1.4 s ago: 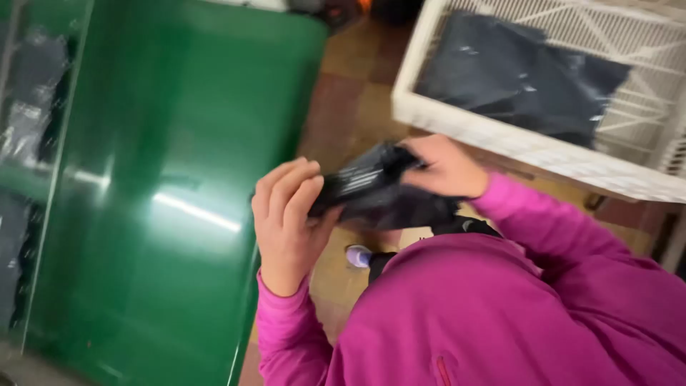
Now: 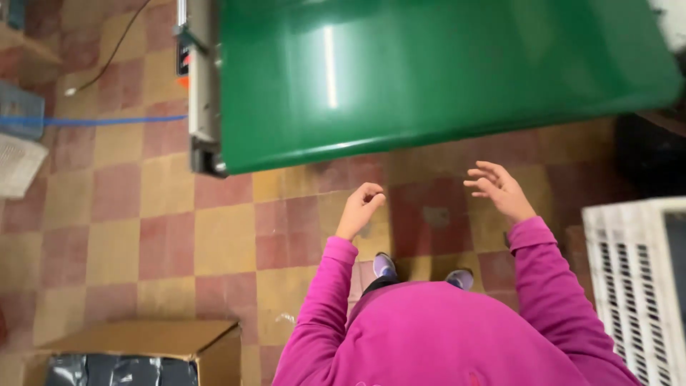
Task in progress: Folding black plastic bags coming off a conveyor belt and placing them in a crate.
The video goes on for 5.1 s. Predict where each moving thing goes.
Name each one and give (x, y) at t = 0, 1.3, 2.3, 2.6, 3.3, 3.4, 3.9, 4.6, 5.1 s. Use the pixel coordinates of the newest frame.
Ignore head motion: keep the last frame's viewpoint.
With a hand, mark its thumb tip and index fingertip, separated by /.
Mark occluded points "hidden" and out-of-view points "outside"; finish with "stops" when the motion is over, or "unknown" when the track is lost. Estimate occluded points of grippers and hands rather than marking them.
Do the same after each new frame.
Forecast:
black plastic bag: hidden outside (323, 8) outside (322, 10) outside (317, 20) (349, 48) (358, 34)
left hand: (381, 197)/(381, 192) (242, 28)/(246, 25) (261, 87)/(255, 91) (280, 57)/(264, 44) (287, 0)/(302, 8) (255, 1)/(294, 14) (265, 51)/(255, 44) (315, 45)/(322, 71) (322, 40)/(302, 42)

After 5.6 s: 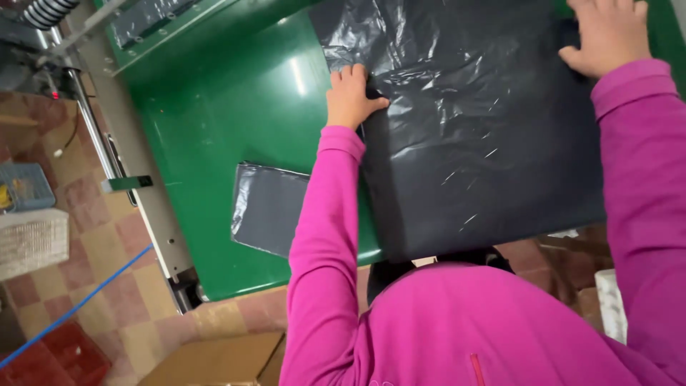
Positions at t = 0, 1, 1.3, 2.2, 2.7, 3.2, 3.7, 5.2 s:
black plastic bag: (270, 207) (270, 207) (270, 207) (270, 207) (270, 207) (270, 207) (248, 185) hidden
wide black plastic bag: (472, 123) (454, 87) (451, 92) (469, 159) (510, 149) (537, 149) (322, 204) outside
left hand: (384, 100)/(364, 72) (342, 37)/(311, 14) (396, 91)/(407, 80) (417, 240)/(411, 234) (448, 111)/(451, 143) (488, 119)/(469, 117) (261, 221)/(249, 223) outside
right hand: (570, 46)/(578, 16) outside outside (445, 246)/(434, 207) (538, 211)/(528, 214) (568, 196)/(562, 189) (394, 197)/(402, 177) outside

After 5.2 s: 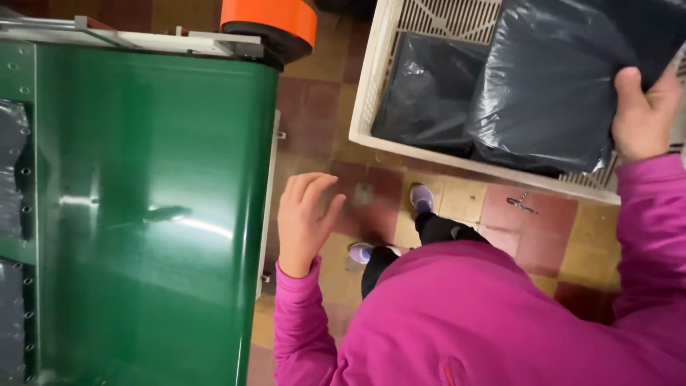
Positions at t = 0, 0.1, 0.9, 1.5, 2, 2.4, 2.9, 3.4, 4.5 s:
wide black plastic bag: (568, 80) (552, 76) (420, 90) (471, 113) hidden hidden hidden hidden hidden
black plastic bag: hidden hidden hidden hidden hidden (67, 304) (136, 302) (63, 308) (115, 264)
wide black plastic bag: hidden hidden hidden hidden hidden (121, 136) (218, 128) (190, 100) (275, 92)
left hand: (339, 192)/(331, 174) (359, 185)/(353, 169) (457, 153)/(438, 158) (340, 228)/(343, 216) (246, 327)/(254, 320) (223, 337)/(233, 324) (227, 344)/(237, 322) (33, 365)/(38, 349) (113, 316)/(118, 323)
right hand: (621, 63)/(620, 48) (600, 59)/(598, 55) (431, 68)/(415, 52) (411, 114)/(401, 110) (277, 190)/(272, 181) (273, 183)/(277, 175) (282, 178)/(278, 176) (94, 63)/(99, 86) (137, 188)/(150, 185)

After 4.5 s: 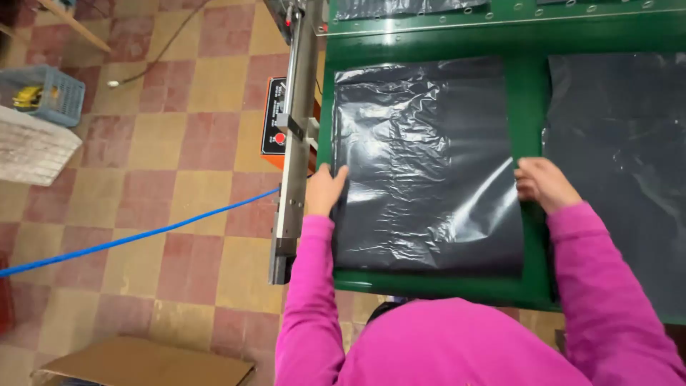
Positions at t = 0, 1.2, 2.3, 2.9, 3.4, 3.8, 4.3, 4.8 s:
black plastic bag: (426, 166) (439, 178) (407, 239) (441, 223) (448, 221) (415, 213) stops
left hand: (345, 169)/(329, 169) (368, 141)/(397, 149) (352, 285)/(346, 246) (382, 188)/(382, 206) (486, 168)/(487, 141) (534, 132)/(531, 108) (532, 79)/(525, 75) (542, 60)/(530, 47)
right hand: (521, 161)/(521, 168) (498, 109)/(496, 104) (435, 227)/(457, 200) (459, 263)/(448, 267) (577, 254)/(553, 248) (655, 134)/(659, 114) (657, 98)/(657, 89) (635, 87)/(644, 76)

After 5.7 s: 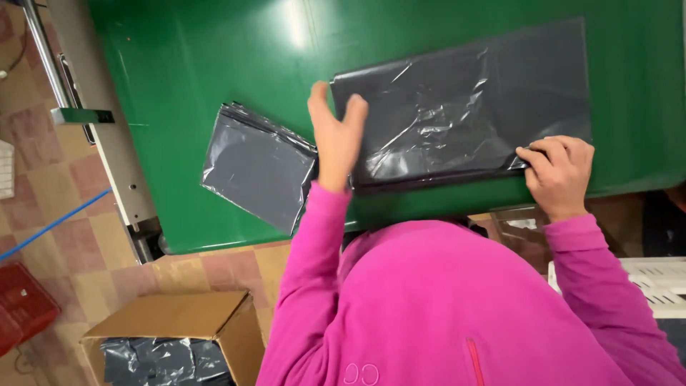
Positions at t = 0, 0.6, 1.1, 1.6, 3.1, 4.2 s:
wide black plastic bag: (463, 107) (477, 113) (505, 112) (570, 137) (323, 217) (654, 282)
left hand: (362, 106)/(343, 90) (457, 186)/(453, 177) (462, 75)/(450, 79) (399, 213)/(398, 199) (325, 331)/(338, 334) outside
right hand: (531, 161)/(521, 155) (448, 210)/(432, 189) (526, 179)/(516, 184) (508, 180)/(508, 155) (371, 316)/(396, 290) (685, 366)/outside

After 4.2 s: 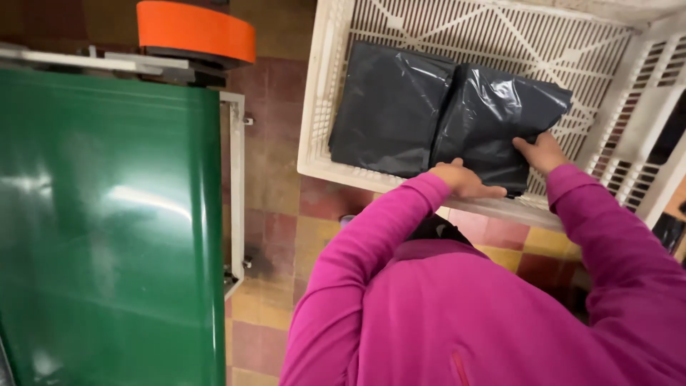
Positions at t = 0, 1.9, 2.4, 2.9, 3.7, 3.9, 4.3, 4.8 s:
black plastic bag: hidden outside (58, 160) (72, 168) (87, 176) (66, 173) (94, 199) (107, 194)
wide black plastic bag: hidden (164, 56) (220, 91) stops
left hand: (502, 196)/(474, 190) outside (39, 248)/(31, 261) (68, 270)/(70, 275) (47, 183)/(49, 180) (4, 212)/(46, 185) (36, 246)/(54, 240) (113, 284)/(111, 281)
right hand: (513, 142)/(519, 137) outside/(143, 2) (145, 153)/(150, 157) (165, 148)/(170, 148) (83, 105)/(77, 91) (51, 109)/(44, 104) (135, 180)/(125, 184) (125, 263)/(96, 251)

